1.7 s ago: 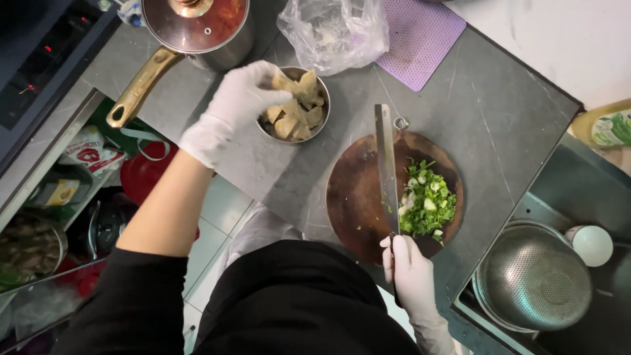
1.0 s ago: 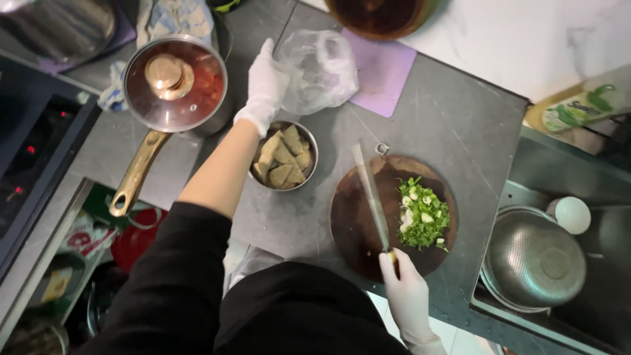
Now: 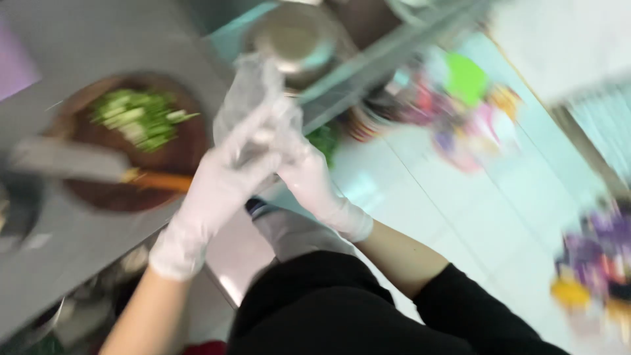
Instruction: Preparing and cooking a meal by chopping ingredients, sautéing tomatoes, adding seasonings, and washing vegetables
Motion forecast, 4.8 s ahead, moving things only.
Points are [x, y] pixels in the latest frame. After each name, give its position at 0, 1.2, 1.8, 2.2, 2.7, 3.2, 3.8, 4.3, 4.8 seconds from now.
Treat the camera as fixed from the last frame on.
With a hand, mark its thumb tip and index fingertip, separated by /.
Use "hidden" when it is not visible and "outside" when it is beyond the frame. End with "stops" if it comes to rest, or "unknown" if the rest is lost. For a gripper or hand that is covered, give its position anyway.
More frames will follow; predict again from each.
clear plastic bag: [254, 104] [571, 122] [512, 136] [468, 164] [507, 126] hidden hidden hidden hidden
left hand: [275, 155]/[266, 99] [548, 124]/[539, 118] [525, 98]/[510, 98] [500, 109]/[487, 112] [517, 90]/[503, 92] [466, 72]/[451, 70] outside outside outside
right hand: [266, 158]/[270, 137] [601, 119]/[610, 118] [514, 141]/[517, 142] [474, 159]/[471, 160] [531, 127]/[526, 126] [517, 28]/[505, 25] outside outside outside

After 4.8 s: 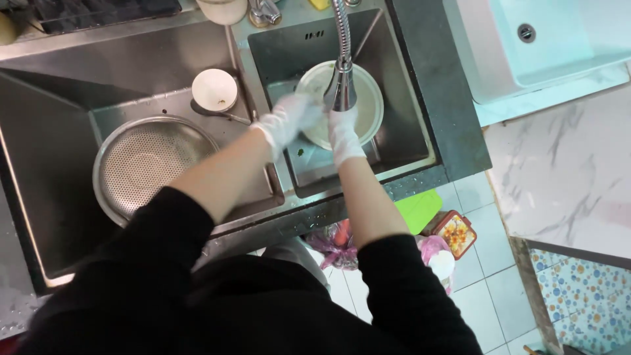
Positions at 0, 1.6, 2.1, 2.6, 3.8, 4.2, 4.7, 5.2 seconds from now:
left hand: [316, 102]/[310, 95] outside [353, 185]/[366, 148] [192, 256]/[202, 221] outside outside outside outside
right hand: [335, 94]/[338, 92] [354, 136]/[358, 141] [392, 124]/[388, 119] [218, 252]/[196, 241] outside outside unknown

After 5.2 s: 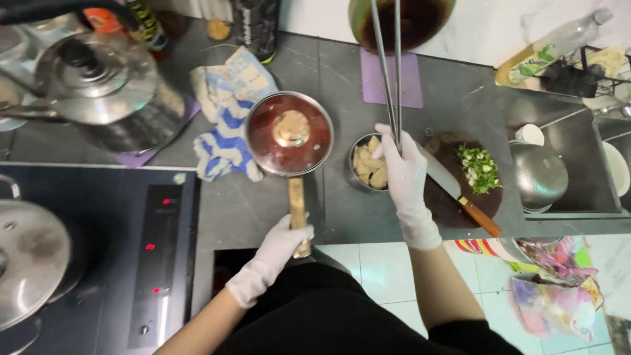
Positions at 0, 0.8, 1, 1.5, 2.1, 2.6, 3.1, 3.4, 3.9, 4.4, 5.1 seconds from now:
long metal chopsticks: [389, 74] [345, 82] [338, 78] [298, 65] outside outside [219, 36] [431, 5] [438, 18] [415, 53] [111, 149]
saucepan with gold handle: [290, 136] [295, 185] [293, 186] [301, 183] [304, 179] [304, 179] [304, 179] [304, 179] [304, 179] [309, 174] [50, 255]
glass lid with gold knob: [290, 131] [299, 180] [297, 180] [306, 175] [306, 170] [306, 170] [306, 170] [306, 170] [306, 170] [310, 171] [39, 258]
purple silicone mat: [391, 79] [393, 74] [392, 75] [350, 82] [325, 98] stops
small two-handled steel pot with lid: [20, 261] [20, 261] [20, 261] [20, 261] [20, 261] [13, 255] [144, 146] [310, 74] [350, 74] stops
left hand: [310, 228]/[305, 222] [258, 276]/[261, 251] [257, 272]/[253, 251] [258, 247]/[247, 228] outside/[2, 350] outside [16, 221]/[43, 220] [238, 75]/[237, 90] [305, 53]/[308, 64] [295, 222]/[264, 227] [113, 345]/[108, 348]
right hand: [387, 136]/[376, 128] [365, 99]/[368, 87] [369, 94]/[365, 85] [318, 90]/[318, 87] [48, 151]/[78, 167] outside/[12, 170] [221, 70]/[228, 86] [400, 51]/[385, 43] [421, 75]/[412, 69] [402, 117]/[393, 112] [210, 184]/[199, 183]

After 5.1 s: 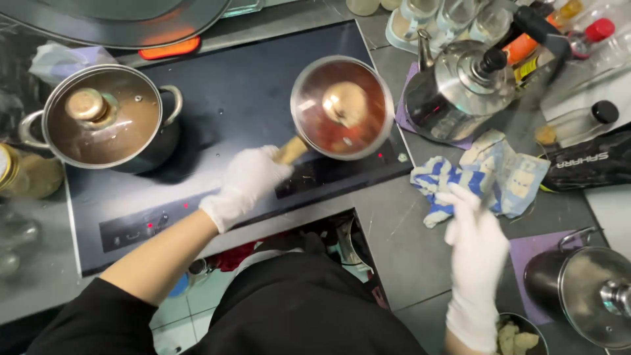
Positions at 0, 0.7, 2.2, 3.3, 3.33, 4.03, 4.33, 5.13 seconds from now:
long metal chopsticks: [518, 133] [379, 50] [271, 14] [517, 97] [538, 111] [576, 212] [438, 115] [405, 74]
saucepan with gold handle: [342, 108] [292, 79] [286, 74] [307, 72] [308, 71] [309, 79] stops
glass lid with gold knob: [343, 105] [302, 76] [304, 74] [446, 173] [461, 187] [495, 252] [489, 253] [489, 253]
left hand: [291, 172]/[281, 168] [261, 134]/[252, 127] [212, 160]/[200, 143] [252, 127]/[234, 119] [255, 122]/[242, 106] [469, 208]/[482, 173] [474, 133]/[488, 142] [426, 129]/[431, 117]
right hand: [462, 200]/[452, 189] [356, 129]/[350, 122] [282, 75]/[301, 62] [449, 163]/[480, 162] [466, 180]/[498, 180] [519, 222]/[516, 217] [522, 141]/[515, 123] outside

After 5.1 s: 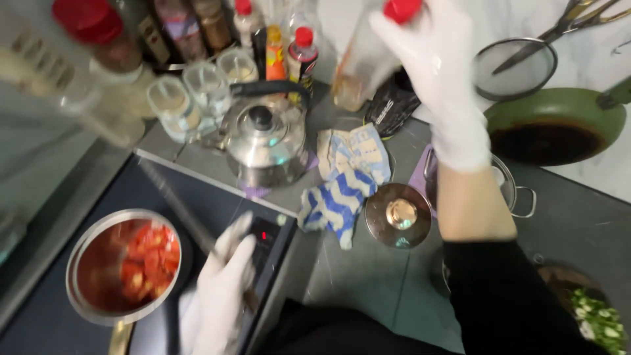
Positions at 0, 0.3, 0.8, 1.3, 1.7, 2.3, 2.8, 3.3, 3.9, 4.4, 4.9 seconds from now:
long metal chopsticks: [187, 219] [243, 243] [248, 237] [59, 291] [45, 284] [26, 298] [4, 332] outside outside [2, 276] [4, 282]
clear fish sauce bottle with red and yellow label: [370, 59] [306, 251] [268, 274] [184, 255] [166, 256] [153, 254] [157, 244] [169, 227] [140, 262] [161, 254] [196, 260]
red bottle cap: [402, 10] [298, 218] [239, 273] [109, 300] [87, 298] [71, 309] [57, 325] outside [23, 336] [79, 287] [87, 295]
left hand: [250, 238]/[248, 217] [283, 241]/[267, 208] [260, 288]/[237, 252] [108, 278]/[112, 298] [106, 291]/[96, 283] [56, 296]/[91, 295] [48, 305]/[69, 305] outside/[32, 342] [5, 332]/[35, 315] [78, 277]/[74, 279] [98, 284]/[86, 264]
right hand: [377, 47]/[387, 32] [294, 224]/[299, 204] [274, 288]/[274, 236] [207, 265]/[181, 235] [188, 267]/[160, 239] [179, 255]/[147, 231] [185, 241]/[155, 219] [201, 221]/[169, 201] [158, 278]/[140, 224] [189, 258]/[153, 221] [209, 284]/[193, 223]

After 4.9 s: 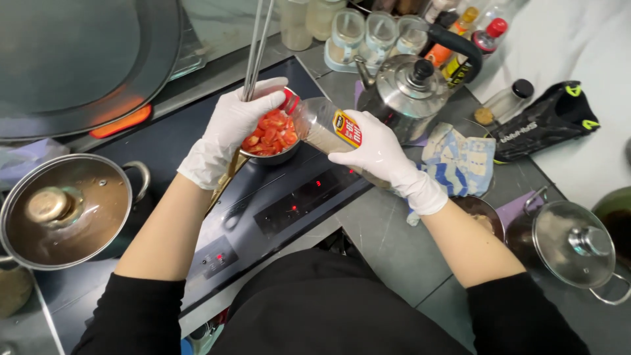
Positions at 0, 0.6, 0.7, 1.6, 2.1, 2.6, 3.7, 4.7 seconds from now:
long metal chopsticks: [255, 59] [299, 59] [304, 59] [320, 78] [305, 102] [314, 101] [339, 11] [165, 180]
clear fish sauce bottle with red and yellow label: [340, 134] [357, 140] [358, 139] [486, 119] [541, 30] [522, 42] [508, 76] [508, 76]
red bottle cap: [287, 100] [312, 98] [311, 98] [525, 52] outside outside [565, 24] hidden
clear seasoning container with flip lid: [345, 37] [345, 37] [345, 37] [345, 37] [345, 37] [345, 37] [356, 43] [238, 139]
left hand: [294, 99]/[289, 84] [326, 109]/[319, 85] [322, 113]/[319, 80] [343, 100]/[338, 97] [318, 124]/[325, 127] [331, 124]/[336, 126] [356, 30]/[348, 39] [220, 166]/[209, 196]
right hand: [328, 162]/[342, 115] [343, 165]/[361, 122] [342, 165]/[361, 121] [464, 126]/[506, 109] [520, 31]/[556, 28] [497, 48]/[524, 42] [585, 57]/[615, 38] [254, 127]/[273, 124]

